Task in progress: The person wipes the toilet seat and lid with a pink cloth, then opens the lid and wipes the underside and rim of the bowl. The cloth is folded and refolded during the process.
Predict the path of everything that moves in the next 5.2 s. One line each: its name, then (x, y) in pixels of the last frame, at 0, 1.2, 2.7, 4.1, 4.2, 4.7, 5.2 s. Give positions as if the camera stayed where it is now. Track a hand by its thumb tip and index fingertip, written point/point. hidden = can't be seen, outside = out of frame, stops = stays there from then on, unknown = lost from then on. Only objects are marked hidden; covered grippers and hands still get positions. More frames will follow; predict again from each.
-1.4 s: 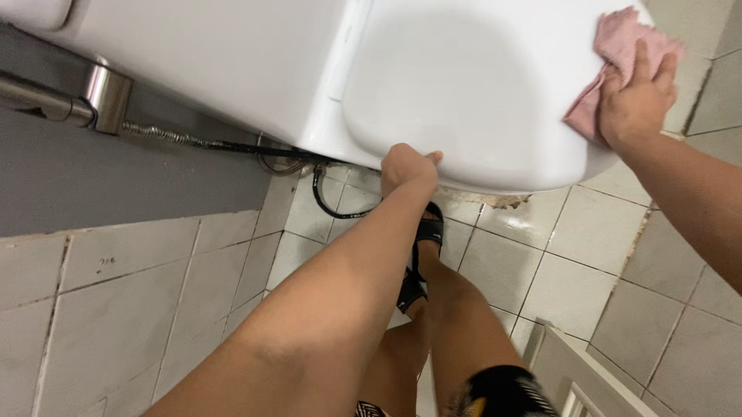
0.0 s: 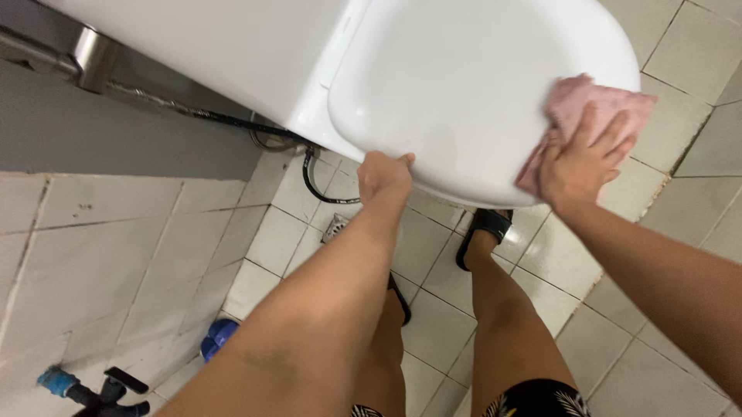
pink cloth: (586, 125) (545, 130) (482, 154) outside outside outside outside
left hand: (411, 157)/(396, 173) (414, 160)/(395, 169) (409, 162)/(401, 180) (482, 253)/(497, 266) (504, 221)/(520, 236) (582, 193)/(597, 217) (603, 249)/(610, 250)
right hand: (550, 130)/(593, 101) (502, 154)/(530, 104) (457, 201)/(435, 156) outside outside outside outside

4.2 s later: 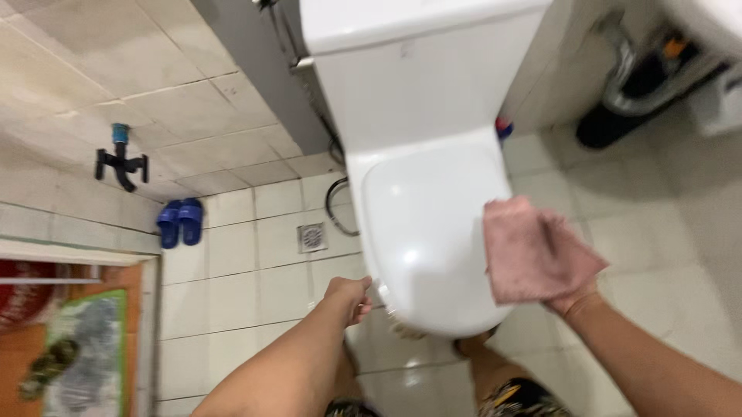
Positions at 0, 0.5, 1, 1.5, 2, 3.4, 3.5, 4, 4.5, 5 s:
pink cloth: (533, 253) (601, 218) (576, 212) (507, 232) (479, 239) (447, 207) (426, 183) (439, 153) (449, 199) (440, 199)
left hand: (367, 281)/(365, 296) (403, 292)/(399, 310) (389, 337)/(391, 343) (449, 280)/(429, 291) (452, 253)/(400, 246) (437, 251)/(389, 253) (438, 251)/(390, 251) (438, 254)/(389, 256) (429, 250)/(394, 253) (412, 292)/(390, 291)
right hand: (549, 212)/(516, 207) (633, 190)/(606, 188) (606, 183)/(570, 185) (504, 222)/(499, 228) (469, 226)/(486, 208) (448, 231)/(428, 218) (422, 206)/(406, 192) (437, 169)/(428, 150) (461, 205)/(444, 191) (478, 161)/(475, 161)

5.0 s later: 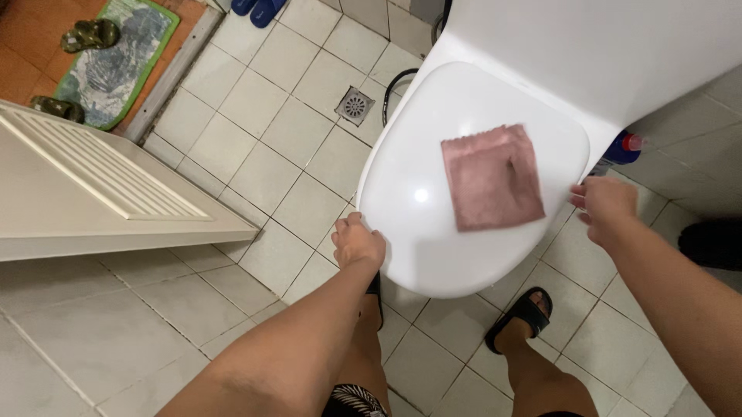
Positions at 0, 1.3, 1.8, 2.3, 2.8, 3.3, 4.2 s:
pink cloth: (493, 178) (416, 154) (410, 130) (454, 102) (523, 143) (498, 220) (501, 123)
left hand: (375, 235)/(357, 215) (390, 247)/(378, 220) (378, 248)/(375, 237) (386, 252)/(372, 244) (386, 252)/(370, 222) (387, 247)/(372, 230) (383, 260)/(371, 231)
right hand: (577, 174)/(575, 173) (396, 194)/(376, 166) (391, 164)/(382, 129) (426, 116)/(441, 77) (500, 140)/(530, 111) (481, 207)/(537, 194) (468, 127)/(501, 86)

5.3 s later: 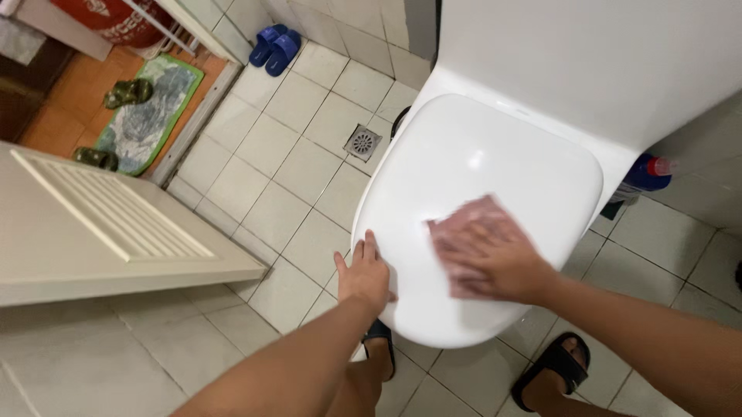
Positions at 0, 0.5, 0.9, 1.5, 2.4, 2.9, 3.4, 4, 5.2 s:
pink cloth: (478, 243) (444, 169) (399, 317) (583, 182) (408, 314) (559, 246) (584, 249) (588, 157) (509, 129)
left hand: (391, 301)/(375, 270) (321, 325)/(311, 315) (311, 345)/(300, 337) (416, 295)/(415, 264) (374, 287)/(377, 251) (337, 249)/(346, 225) (409, 252)/(389, 230) (467, 213)/(450, 150) (463, 221)/(468, 157)
right hand: (454, 291)/(436, 245) (419, 212)/(411, 151) (419, 370)/(367, 346) (547, 182)/(583, 144) (420, 306)/(400, 305) (590, 235)/(562, 243) (601, 215)/(606, 217) (602, 168)/(574, 147) (489, 131)/(507, 133)

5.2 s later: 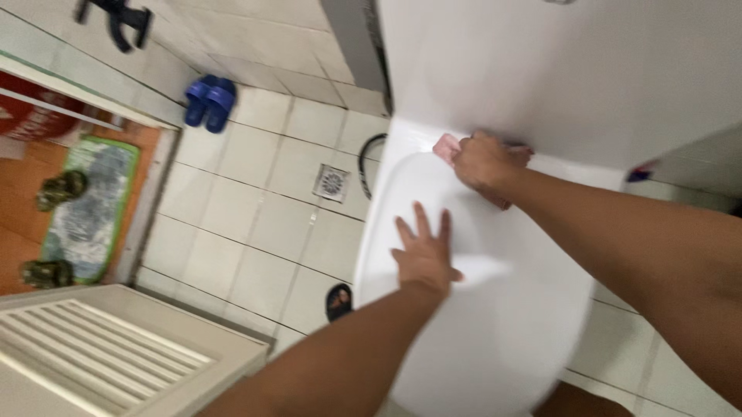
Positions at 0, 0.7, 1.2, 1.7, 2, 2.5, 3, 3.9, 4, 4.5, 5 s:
pink cloth: (470, 155) (445, 143) (395, 138) (397, 138) (415, 137) (391, 150) (366, 155) (507, 144) (502, 143) (469, 164) (582, 168)
left hand: (463, 281)/(444, 211) (450, 277)/(431, 209) (454, 280)/(435, 210) (457, 281)/(439, 210) (458, 278)/(440, 208) (454, 274)/(438, 205) (452, 274)/(436, 206) (455, 273)/(438, 206) (455, 274)/(437, 206) (454, 273)/(436, 206) (446, 273)/(430, 205)
right hand: (452, 165)/(468, 157) (427, 153)/(436, 148) (388, 160)/(387, 150) (395, 141)/(391, 135) (430, 142)/(418, 131) (388, 154)/(386, 150) (374, 163)/(369, 165) (511, 157)/(500, 147) (503, 153)/(503, 153) (468, 165)/(441, 146) (562, 163)/(570, 165)

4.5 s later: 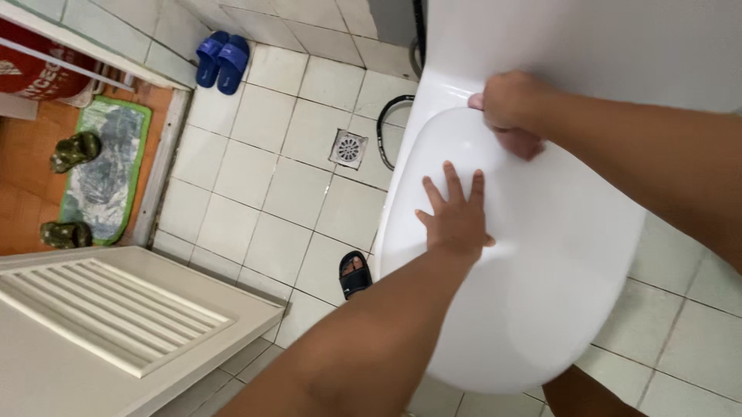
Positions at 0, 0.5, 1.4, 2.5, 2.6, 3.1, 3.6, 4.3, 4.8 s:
pink cloth: (510, 127) (648, 131) (594, 128) (535, 119) (495, 112) (382, 160) (419, 95) (485, 90) (580, 110)
left hand: (492, 244)/(476, 172) (484, 244)/(470, 170) (480, 249)/(462, 175) (480, 248)/(463, 170) (484, 250)/(467, 173) (479, 217)/(468, 163) (483, 248)/(472, 174) (486, 246)/(468, 171) (475, 246)/(463, 172)
right hand: (510, 128)/(479, 107) (624, 125)/(631, 128) (553, 123)/(549, 124) (490, 107)/(493, 104) (455, 102)/(457, 96) (367, 212)/(362, 203) (408, 120)/(414, 121) (501, 103)/(498, 103) (615, 141)/(609, 126)

